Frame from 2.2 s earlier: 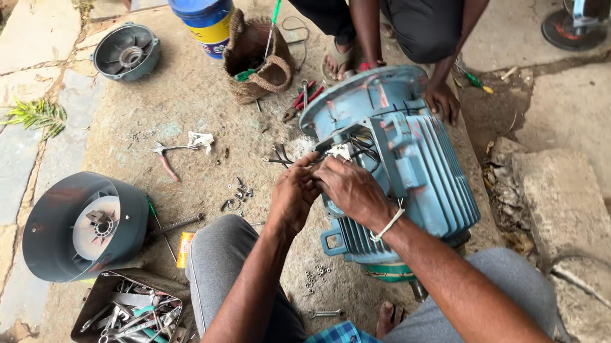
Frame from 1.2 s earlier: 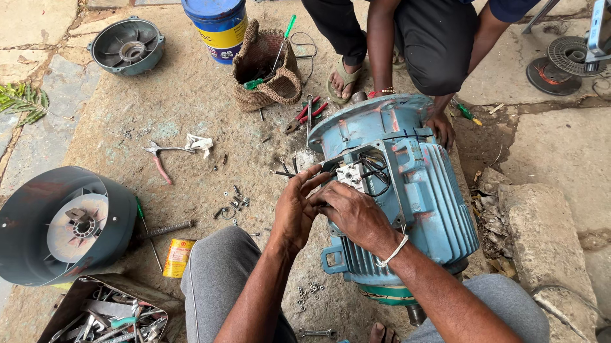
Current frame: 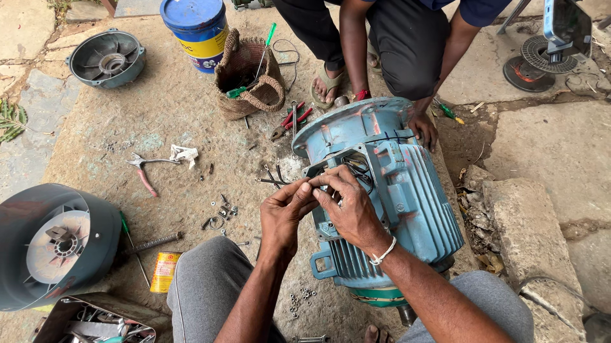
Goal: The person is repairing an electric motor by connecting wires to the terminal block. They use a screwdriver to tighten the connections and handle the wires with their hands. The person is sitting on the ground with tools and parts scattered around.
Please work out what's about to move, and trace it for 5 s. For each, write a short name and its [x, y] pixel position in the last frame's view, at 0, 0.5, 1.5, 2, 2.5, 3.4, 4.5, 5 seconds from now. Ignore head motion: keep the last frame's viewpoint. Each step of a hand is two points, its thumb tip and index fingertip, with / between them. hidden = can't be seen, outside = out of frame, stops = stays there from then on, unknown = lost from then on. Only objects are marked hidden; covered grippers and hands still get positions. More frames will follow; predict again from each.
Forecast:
left hand: [306, 188]/[309, 181] [308, 187]/[309, 180] [331, 179]/[327, 171] [336, 176]/[329, 172] [333, 183]/[333, 165] [325, 177]/[317, 167] [318, 184]/[324, 167] [316, 184]/[336, 166]
right hand: [314, 192]/[314, 182] [343, 172]/[350, 156] [342, 172]/[353, 165] [343, 172]/[353, 167] [341, 168]/[351, 167] [344, 168]/[355, 167] stops

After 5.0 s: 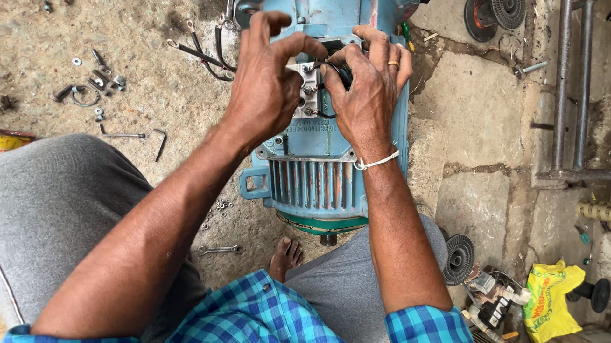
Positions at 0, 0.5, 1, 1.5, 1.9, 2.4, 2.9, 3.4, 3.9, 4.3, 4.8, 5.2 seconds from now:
white terminal block: [305, 91] [313, 95] [308, 89] [304, 83] [307, 86] [307, 91] [313, 101] [314, 106] [313, 107] [304, 94] [293, 78] [289, 75]
bunch of black lead wires: [338, 76] [336, 73] [326, 67] [322, 63] [324, 66] [334, 85] [335, 90] [338, 81] [344, 80] [349, 81] [343, 82] [341, 84]
left hand: [273, 76]/[309, 59] [292, 78]/[313, 72] [307, 72]/[311, 54] [303, 68]/[298, 55] [307, 68]/[299, 56] [299, 71]/[307, 50] [329, 62]/[327, 55] [328, 58]/[327, 52] [334, 63]/[328, 53] [335, 77]/[330, 65] [341, 120]/[326, 111] [340, 117]/[325, 106]
right hand: [322, 71]/[334, 67] [325, 71]/[336, 63] [320, 69]/[332, 59] [322, 70]/[331, 56] [319, 73]/[331, 60] [355, 72]/[352, 58] [341, 85]/[352, 81] [341, 73]/[351, 67] [350, 108]/[350, 82] [369, 114]/[365, 83] [340, 119]/[356, 92] [337, 125]/[361, 94]

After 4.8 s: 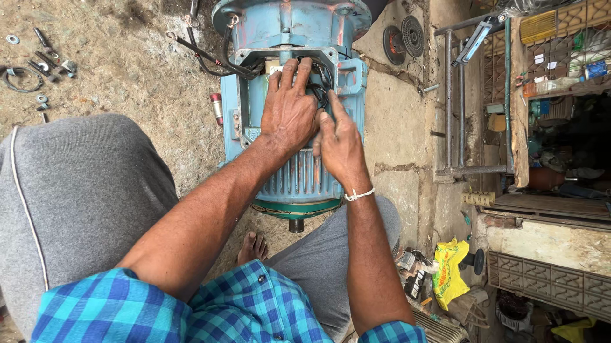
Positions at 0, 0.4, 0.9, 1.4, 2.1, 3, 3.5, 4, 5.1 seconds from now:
white terminal block: [276, 78] [271, 75] hidden hidden hidden hidden hidden hidden [286, 88]
bunch of black lead wires: [321, 84] [317, 86] [299, 87] [303, 87] [304, 73] [304, 82] [304, 90] [303, 93] [311, 75]
left hand: [317, 115]/[302, 108] [315, 113]/[301, 104] [303, 113]/[290, 111] [292, 98]/[305, 74] [316, 83]/[312, 64] [318, 88]/[312, 69] [316, 83]/[311, 67] [306, 81]/[298, 49] [297, 143]/[309, 108]
right hand: [323, 113]/[332, 92] [315, 119]/[333, 95] [299, 118]/[315, 94] [300, 115]/[315, 93] [295, 115]/[315, 93] [289, 132]/[321, 103] [289, 131]/[323, 102] [286, 127]/[325, 102] [317, 78]/[322, 60]

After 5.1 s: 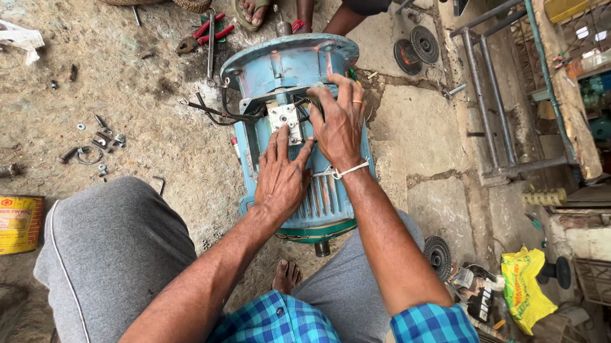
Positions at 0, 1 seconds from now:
right hand: [310, 109]/[312, 93] [297, 112]/[301, 106]

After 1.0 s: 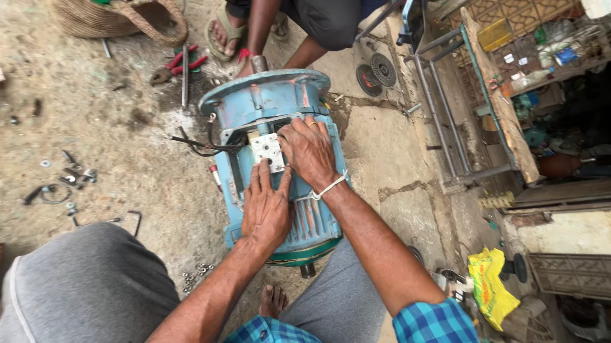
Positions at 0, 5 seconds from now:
white terminal block: [267, 152] [274, 174]
left hand: [284, 206]/[287, 165] [219, 313]/[211, 313]
right hand: [280, 141]/[283, 135] [286, 177]/[290, 170]

